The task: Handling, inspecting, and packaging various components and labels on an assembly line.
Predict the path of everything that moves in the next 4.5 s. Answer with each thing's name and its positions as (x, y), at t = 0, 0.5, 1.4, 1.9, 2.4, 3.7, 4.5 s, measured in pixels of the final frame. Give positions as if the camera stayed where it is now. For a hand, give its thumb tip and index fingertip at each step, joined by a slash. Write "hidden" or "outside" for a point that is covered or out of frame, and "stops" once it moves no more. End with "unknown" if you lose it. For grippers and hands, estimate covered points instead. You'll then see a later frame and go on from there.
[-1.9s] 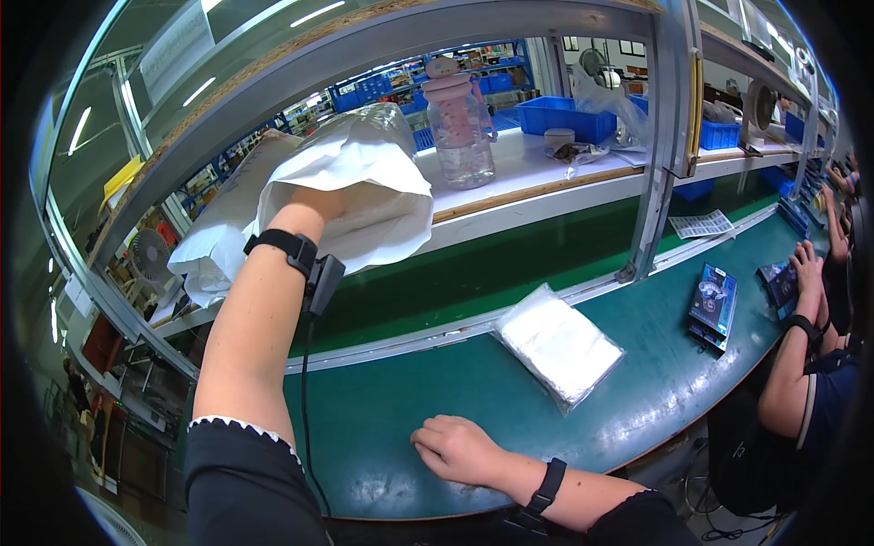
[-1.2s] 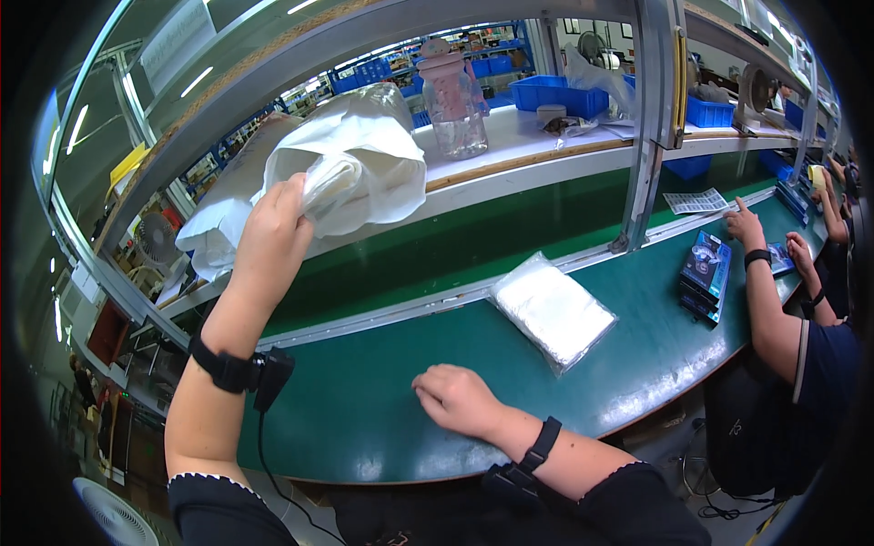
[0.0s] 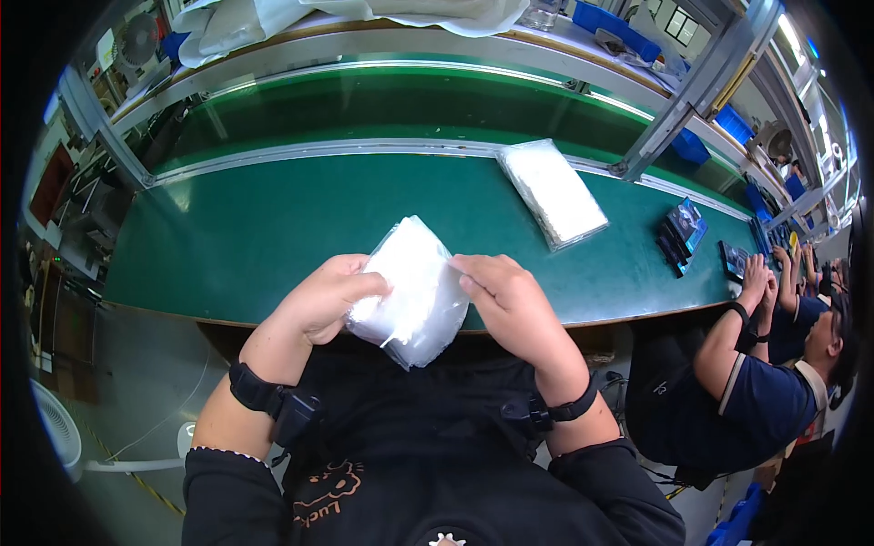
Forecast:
loose stack of clear plastic bags: (410, 293) (437, 263) (438, 236) (442, 231) (434, 228) (430, 239) (423, 241)
left hand: (389, 286)/(401, 280) (405, 228)/(435, 251) (454, 176)/(423, 201) (427, 183)/(421, 193) (431, 186)/(411, 191) (380, 238)/(373, 219) (380, 255)/(370, 233)
right hand: (468, 285)/(458, 259) (445, 297)/(464, 237) (452, 191)/(433, 223) (463, 201)/(448, 204) (433, 279)/(438, 200) (481, 218)/(486, 217) (470, 250)/(500, 240)

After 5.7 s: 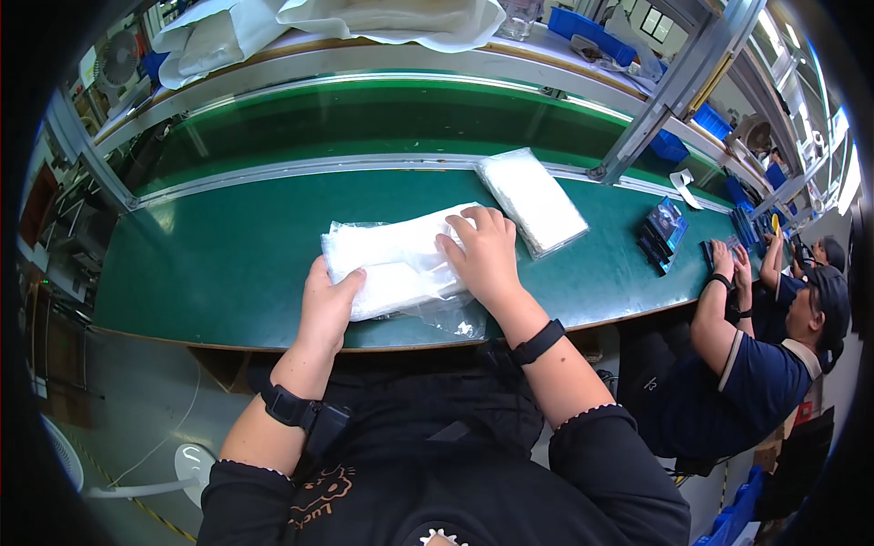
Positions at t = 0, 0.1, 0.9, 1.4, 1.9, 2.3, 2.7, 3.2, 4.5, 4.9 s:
loose stack of clear plastic bags: (406, 265) (402, 265) (403, 260) (410, 253) (421, 223) (421, 209) stops
wrapped pack of white plastic bags: (531, 202) (531, 202) (531, 202) (531, 202) (531, 202) (531, 202) (531, 202) (531, 202) (423, 146) (434, 146)
left hand: (360, 270)/(352, 255) (357, 270)/(349, 255) (361, 262)/(351, 251) (372, 236)/(362, 206) (398, 173)/(408, 142) (417, 164)/(435, 137) (413, 161)/(428, 119) (441, 276)/(430, 214) (437, 276)/(430, 222) (436, 275)/(427, 213)
right hand: (444, 242)/(452, 223) (435, 239)/(449, 218) (419, 236)/(414, 196) (420, 237)/(416, 195) (433, 214)/(452, 179) (438, 207)/(465, 176) (442, 236)/(436, 219) (442, 229)/(435, 209) (450, 177)/(441, 143) (485, 217)/(433, 178)

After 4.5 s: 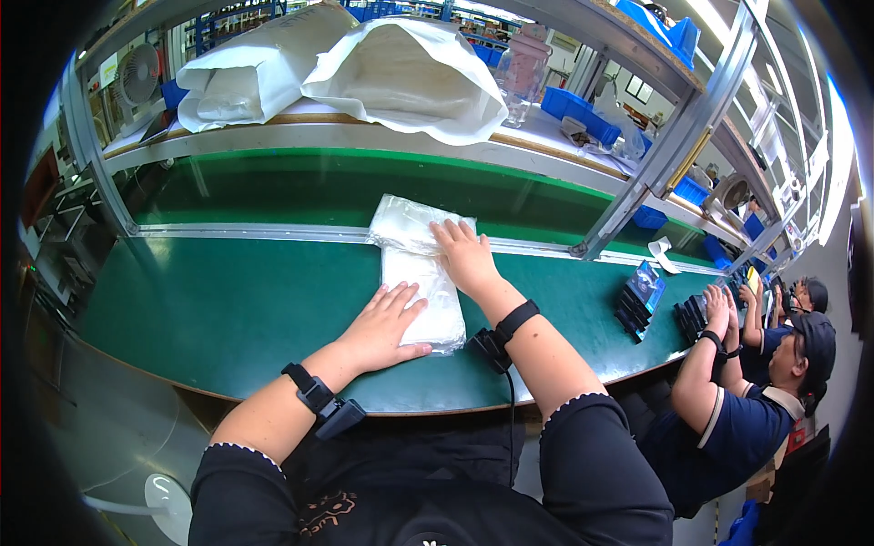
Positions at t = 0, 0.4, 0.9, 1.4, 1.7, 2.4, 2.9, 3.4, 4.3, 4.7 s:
wrapped pack of white plastic bags: (421, 227) (431, 227) (431, 227) (431, 227) (431, 227) (424, 226) (425, 226) (471, 210) (517, 250) (517, 250)
right hand: (443, 257)/(437, 224) (484, 318)/(446, 289) (570, 520)/(570, 518) (678, 489)/(687, 479) (576, 375)/(563, 340) (469, 268)/(465, 236) (454, 251)/(448, 226) (509, 214)/(511, 210) (428, 264)/(435, 273) (425, 265)/(427, 255)

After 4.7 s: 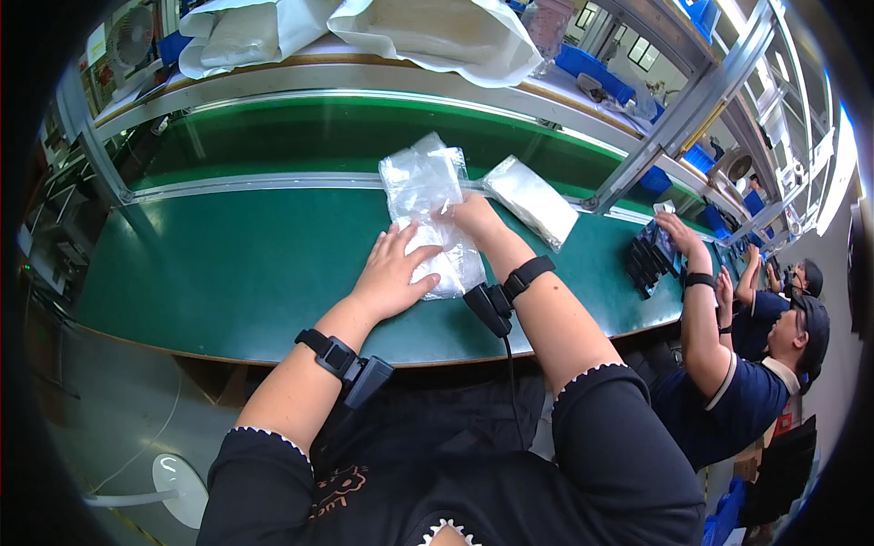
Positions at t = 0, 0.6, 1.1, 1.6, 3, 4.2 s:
loose stack of clear plastic bags: (433, 218) (433, 218) (461, 284) (472, 246) hidden hidden
wrapped pack of white plastic bags: (531, 201) (531, 201) (531, 201) (531, 201) (531, 201) (516, 183)
left hand: (435, 279)/(437, 250) (418, 253)/(413, 225) (372, 185)/(402, 164) (465, 256)/(459, 226) (259, 227)/(285, 238) (300, 302)/(286, 271)
right hand: (436, 214)/(437, 205) (438, 207)/(436, 190) (496, 268)/(479, 239) (513, 205)/(498, 184) outside/(436, 7) (527, 212)/(538, 189)

